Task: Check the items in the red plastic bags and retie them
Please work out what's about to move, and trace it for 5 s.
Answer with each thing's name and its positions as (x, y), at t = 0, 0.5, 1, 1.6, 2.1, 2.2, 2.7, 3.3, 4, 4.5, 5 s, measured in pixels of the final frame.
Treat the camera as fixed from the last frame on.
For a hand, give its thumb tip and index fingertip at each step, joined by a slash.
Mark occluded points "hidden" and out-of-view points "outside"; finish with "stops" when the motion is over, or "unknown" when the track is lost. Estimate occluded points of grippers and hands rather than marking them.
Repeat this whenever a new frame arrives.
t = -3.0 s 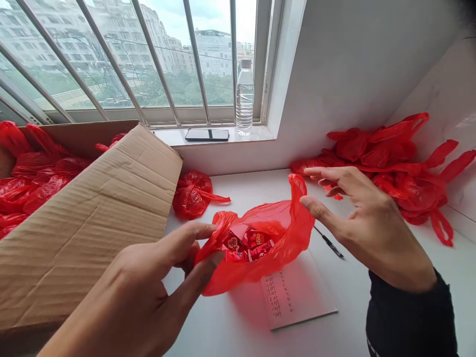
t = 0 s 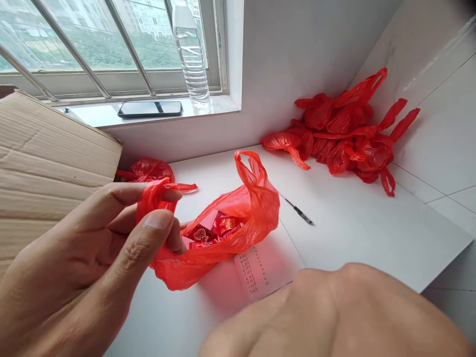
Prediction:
red plastic bag of packets: hidden (207, 241) (185, 261) (190, 312) (170, 301) (172, 303) (199, 274) (186, 260) (155, 265) (152, 276) (163, 264)

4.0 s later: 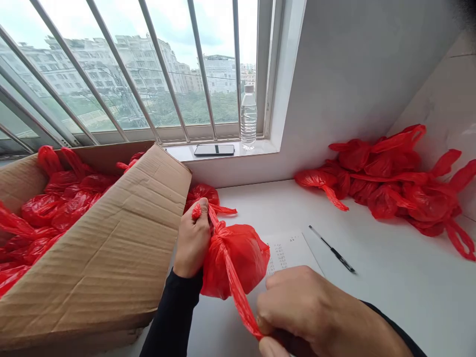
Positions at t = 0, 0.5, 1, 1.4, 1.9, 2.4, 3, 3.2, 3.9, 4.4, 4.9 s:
red plastic bag of packets: (234, 260) (233, 267) (236, 262) (243, 247) (245, 246) (244, 264) (246, 257) (246, 255) (250, 250) (252, 254) (238, 236)
left hand: (212, 200)/(206, 220) (212, 199)/(206, 223) (207, 199)/(208, 219) (203, 196)/(213, 212) (205, 199)/(220, 210) (216, 255)/(226, 249) (234, 267)/(231, 248) (235, 268)/(232, 249) (239, 263)/(236, 246) (259, 276)/(265, 253) (249, 248)/(251, 230)
right hand: (272, 336)/(292, 343) outside outside outside/(276, 350) (255, 340)/(279, 332) (274, 303)/(286, 311) (258, 297)/(268, 304) (257, 295)/(268, 303) (261, 294)/(268, 297) (265, 303)/(271, 307) (259, 293)/(255, 288)

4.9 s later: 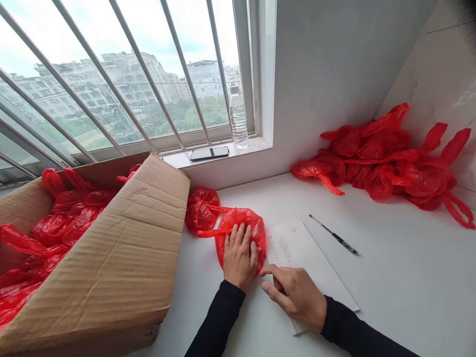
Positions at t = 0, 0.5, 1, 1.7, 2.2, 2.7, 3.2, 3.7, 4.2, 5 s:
red plastic bag of packets: (241, 234) (229, 201) (227, 196) (228, 200) stops
red plastic bag of packets: (310, 171) (310, 171) (310, 171) (310, 171) (310, 171) (309, 181) (258, 254) (261, 268) (272, 275) (263, 266)
left hand: (252, 243)/(253, 226) (240, 202)/(237, 192) (233, 206)/(231, 199) (249, 238)/(254, 231) (242, 240)/(248, 234) (243, 240)/(250, 236) (236, 244)/(250, 235) (252, 254)/(248, 241) (245, 259)/(244, 239) (236, 257)/(237, 255)
right hand: (265, 284)/(262, 281) (267, 284)/(262, 286) (268, 280)/(263, 280) (330, 201)/(338, 195) (319, 174)/(325, 171) (321, 159)/(318, 163) (282, 212)/(272, 229) (271, 265)/(266, 242) (286, 246)/(292, 256) (294, 240)/(295, 241)

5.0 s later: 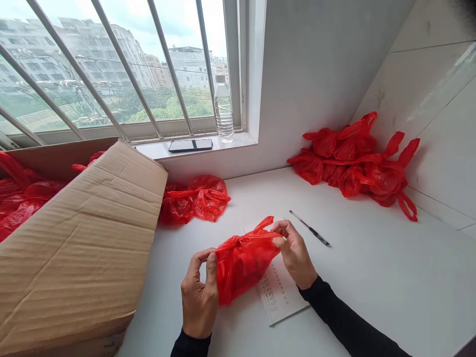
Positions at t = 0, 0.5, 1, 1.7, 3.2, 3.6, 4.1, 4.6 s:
red plastic bag of packets: (242, 263) (241, 261) (243, 266) (232, 268) (242, 270) (240, 269) (243, 264) (239, 260)
left hand: (215, 256)/(216, 253) (204, 254)/(201, 256) (201, 255)/(200, 256) (203, 258)/(202, 257) (225, 279)/(238, 252) (221, 275)/(226, 279) (220, 279)/(223, 243) (227, 289)/(223, 267)
right hand: (274, 236)/(275, 237) (278, 229)/(277, 230) (277, 228)/(276, 233) (264, 259)/(254, 252) (249, 271)/(242, 261) (257, 258)/(249, 233) (245, 272)/(239, 268) (241, 282)/(241, 276)

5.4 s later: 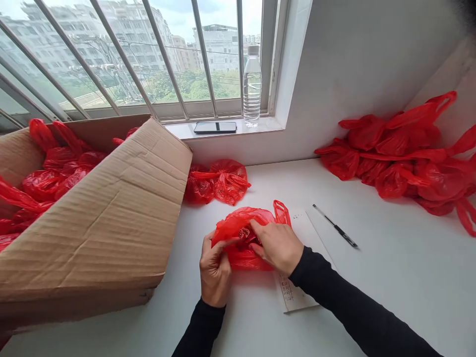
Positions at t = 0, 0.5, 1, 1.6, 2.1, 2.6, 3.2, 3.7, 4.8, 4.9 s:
right hand: (254, 243)/(252, 229) (255, 242)/(252, 230) (256, 263)/(244, 236) (251, 260)/(248, 252) (250, 260)/(250, 253) (252, 245)/(249, 245) (246, 233)/(249, 233) (251, 235)/(240, 228) (270, 244)/(266, 251) (269, 241)/(266, 248)

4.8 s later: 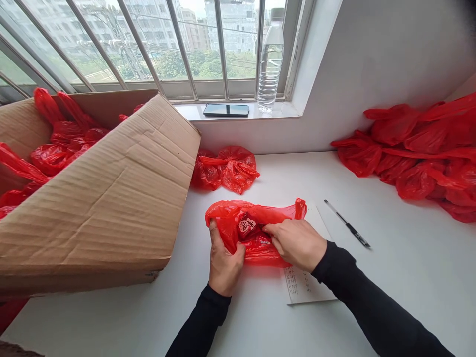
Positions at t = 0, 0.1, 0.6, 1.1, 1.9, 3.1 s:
red plastic bag of packets: (249, 232) (249, 232) (253, 229) (254, 228) (264, 230) (319, 265)
left hand: (241, 240)/(211, 220) (241, 240)/(211, 219) (244, 242)/(213, 217) (243, 242)/(214, 220) (239, 228)/(221, 212) (295, 203)/(302, 230)
right hand: (278, 235)/(273, 242) (277, 233)/(272, 239) (279, 225)/(268, 221) (282, 223)/(270, 214) (308, 200)/(309, 203) (311, 252)/(306, 219)

